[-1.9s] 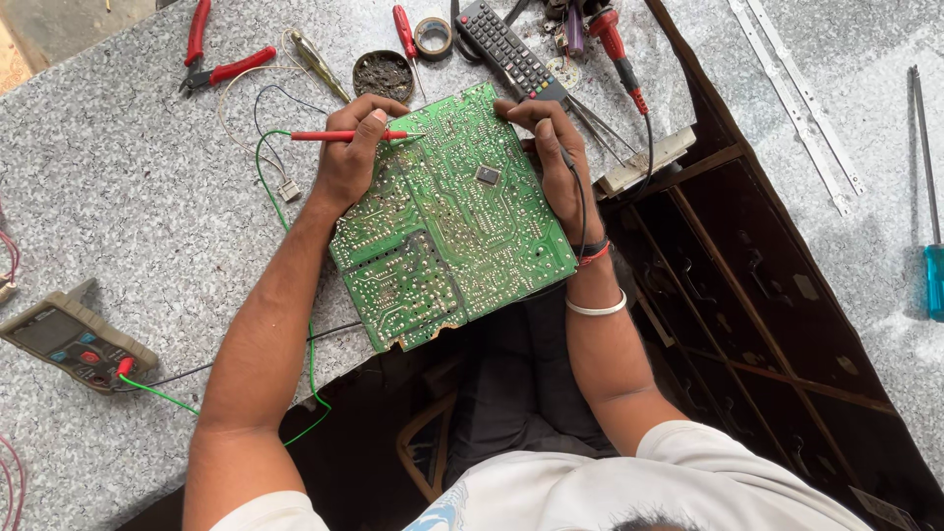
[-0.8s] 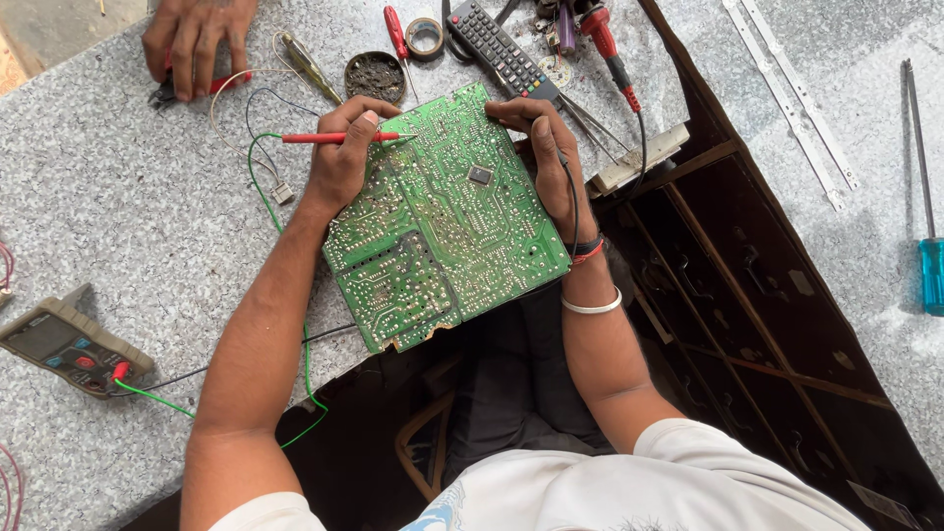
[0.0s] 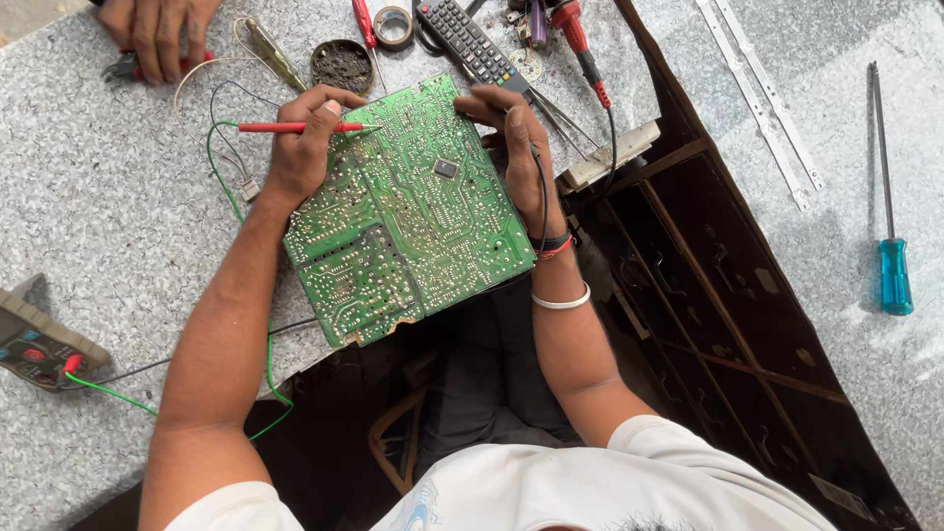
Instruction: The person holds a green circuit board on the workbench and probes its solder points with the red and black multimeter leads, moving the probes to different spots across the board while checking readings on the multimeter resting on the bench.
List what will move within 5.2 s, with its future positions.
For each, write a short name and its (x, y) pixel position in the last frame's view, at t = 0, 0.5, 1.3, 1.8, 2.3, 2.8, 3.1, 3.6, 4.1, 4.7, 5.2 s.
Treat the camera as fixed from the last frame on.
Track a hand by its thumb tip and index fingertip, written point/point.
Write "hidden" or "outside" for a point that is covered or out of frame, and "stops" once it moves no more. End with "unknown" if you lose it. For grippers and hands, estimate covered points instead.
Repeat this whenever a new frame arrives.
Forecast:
black multimeter probe: (528, 142) (507, 106) (509, 115) (509, 116) (509, 116) (511, 117) (530, 135) stops
right hand: (518, 110)/(476, 91) (543, 110)/(495, 71) (531, 101)/(487, 83) (531, 102)/(485, 85) (532, 102)/(486, 84) (532, 102)/(488, 84) (529, 101)/(494, 111) (529, 98)/(497, 140) (529, 99)/(494, 143) (522, 103)/(490, 147) (527, 100)/(490, 138)

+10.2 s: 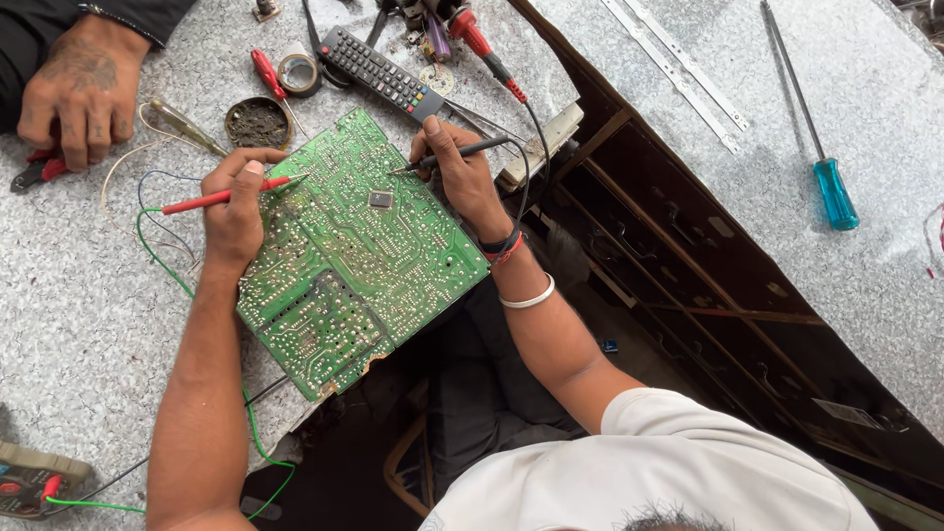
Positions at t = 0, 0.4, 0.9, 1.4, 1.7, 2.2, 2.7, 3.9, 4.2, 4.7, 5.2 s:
black multimeter probe: (451, 155) (452, 155) (451, 154) (449, 155) (463, 148) (546, 91) (542, 96) (441, 146) stops
right hand: (435, 123)/(416, 160) (435, 122)/(416, 162) (435, 122)/(416, 161) (434, 124)/(415, 161) (440, 114)/(414, 116) (536, 53)/(553, 4) (526, 53)/(546, 7) (407, 122)/(384, 127) stops

